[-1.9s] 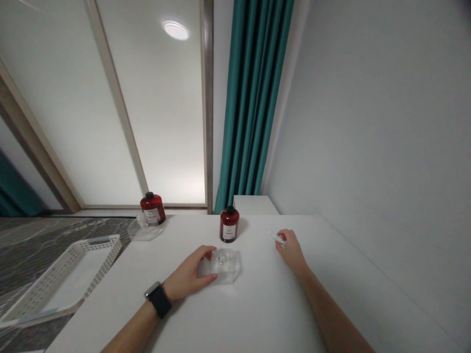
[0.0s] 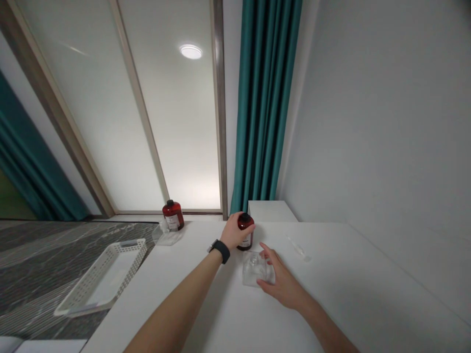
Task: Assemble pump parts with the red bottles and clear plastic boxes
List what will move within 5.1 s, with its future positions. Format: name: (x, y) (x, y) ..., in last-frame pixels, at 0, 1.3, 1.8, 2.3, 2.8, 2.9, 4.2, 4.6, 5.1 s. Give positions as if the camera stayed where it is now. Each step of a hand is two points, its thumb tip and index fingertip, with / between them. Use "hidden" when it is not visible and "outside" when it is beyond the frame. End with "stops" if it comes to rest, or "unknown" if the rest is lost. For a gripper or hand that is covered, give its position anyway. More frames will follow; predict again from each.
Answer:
clear plastic box: (257, 270) (254, 261) (235, 257) (235, 257) (235, 257) (235, 257) (235, 257) (235, 257) hidden
red bottle with white label: (245, 233) (217, 269) (217, 270) (215, 272) (215, 272) (215, 272) (222, 277) (223, 277) (227, 277)
black bottle cap: (245, 217) (217, 248) (218, 249) (219, 250) (219, 249) (219, 250) (224, 255) (225, 254) (229, 255)
left hand: (252, 226)/(245, 214) (222, 263)/(222, 243) (208, 248)/(213, 240) (217, 264)/(216, 246) (218, 266)/(217, 247) (217, 267)/(217, 247) (214, 254)/(219, 251) (221, 266)/(223, 251) (226, 273)/(226, 251)
right hand: (261, 281)/(260, 245) (262, 269)/(266, 240) (259, 246)/(253, 238) (220, 253)/(214, 234) (221, 253)/(217, 244) (223, 253)/(218, 242) (234, 272)/(229, 254) (234, 273)/(226, 253) (239, 260)/(232, 250)

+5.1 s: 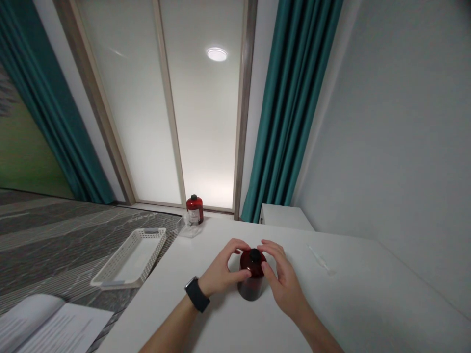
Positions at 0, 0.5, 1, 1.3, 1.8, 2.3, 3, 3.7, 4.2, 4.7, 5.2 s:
black bottle cap: (255, 255) (255, 254) (255, 254) (254, 254) (255, 254) (255, 254) (255, 254) (262, 255) (292, 252) (299, 261) (296, 266)
left hand: (251, 272)/(251, 251) (245, 257)/(245, 256) (222, 241)/(240, 246) (226, 245)/(244, 254) (237, 251)/(245, 264) (239, 253)/(245, 264) stops
right hand: (265, 262)/(257, 250) (266, 254)/(261, 240) (265, 254)/(261, 239) (261, 256)/(260, 239) (260, 257)/(263, 237) (256, 260)/(255, 246) (257, 258)/(256, 253) (265, 259)/(265, 256) (293, 254)/(297, 256) (298, 266)/(296, 259) (298, 271)/(300, 271)

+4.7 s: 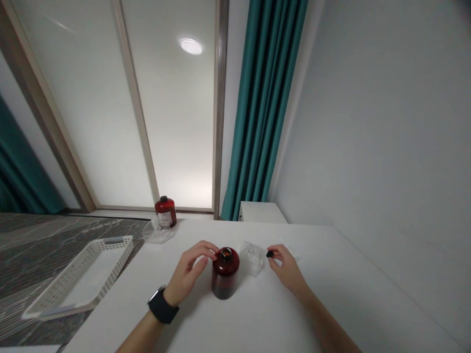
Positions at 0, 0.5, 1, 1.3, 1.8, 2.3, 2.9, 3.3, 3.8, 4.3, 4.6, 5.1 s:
clear plastic box: (252, 258) (252, 258) (252, 258) (252, 258) (252, 258) (252, 258) (254, 259) (247, 260) (221, 265) (221, 269) stops
red bottle with white label: (225, 274) (225, 274) (225, 274) (224, 275) (227, 279) (262, 291) (275, 290) (273, 289) (253, 267) (250, 266) stops
left hand: (209, 258)/(216, 263) (208, 257)/(217, 263) (205, 254)/(214, 260) (206, 252)/(214, 259) (207, 252)/(216, 258) (222, 257)/(226, 256) (251, 264)/(252, 242) (244, 268)/(244, 245) (219, 268)/(220, 247) (221, 277)/(223, 253) stops
right hand: (270, 258)/(267, 253) (270, 263)/(271, 263) (270, 257)/(266, 254) (235, 275)/(234, 251) (225, 287)/(230, 255) (265, 297)/(266, 264) (276, 296)/(279, 264) (272, 296)/(275, 261) (250, 271)/(255, 247) (252, 267)/(258, 246) stops

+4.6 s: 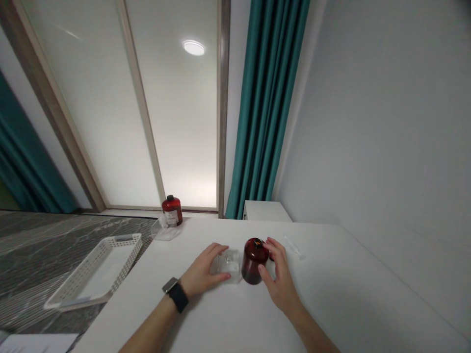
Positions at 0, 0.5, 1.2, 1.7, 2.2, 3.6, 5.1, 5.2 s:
red bottle with white label: (255, 261) (254, 262) (255, 261) (259, 268) (256, 268) (261, 270) (258, 274) (258, 273)
left hand: (229, 275)/(230, 249) (225, 276)/(228, 248) (225, 268)/(223, 238) (225, 268)/(224, 244) (230, 272)/(225, 240) (227, 272)/(225, 245) (233, 289)/(235, 252) (232, 289)/(235, 252)
right hand: (261, 264)/(263, 246) (259, 263)/(262, 243) (251, 266)/(261, 236) (252, 274)/(258, 242) (252, 278)/(258, 242) (259, 279)/(263, 246) (265, 289)/(253, 251) (265, 287)/(253, 250)

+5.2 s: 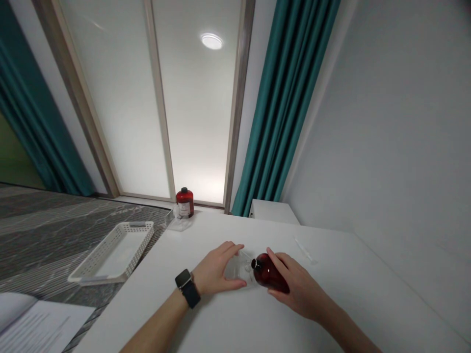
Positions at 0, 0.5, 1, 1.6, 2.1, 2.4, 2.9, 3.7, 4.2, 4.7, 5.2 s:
red bottle with white label: (270, 273) (272, 272) (274, 270) (277, 269) (276, 266) (276, 266) (277, 265) (277, 265) stops
left hand: (243, 285)/(247, 249) (244, 282)/(247, 247) (244, 283)/(248, 249) (248, 286)/(248, 255) (247, 286)/(246, 258) (246, 286)/(246, 258) (246, 288)/(246, 259) (246, 286)/(245, 260) (246, 285)/(245, 258) stops
right hand: (275, 287)/(266, 249) (276, 287)/(266, 251) (278, 287)/(267, 258) (283, 285)/(268, 255) (282, 283)/(267, 253) (282, 284)/(266, 253) (283, 283)/(267, 253) (283, 283)/(266, 253) stops

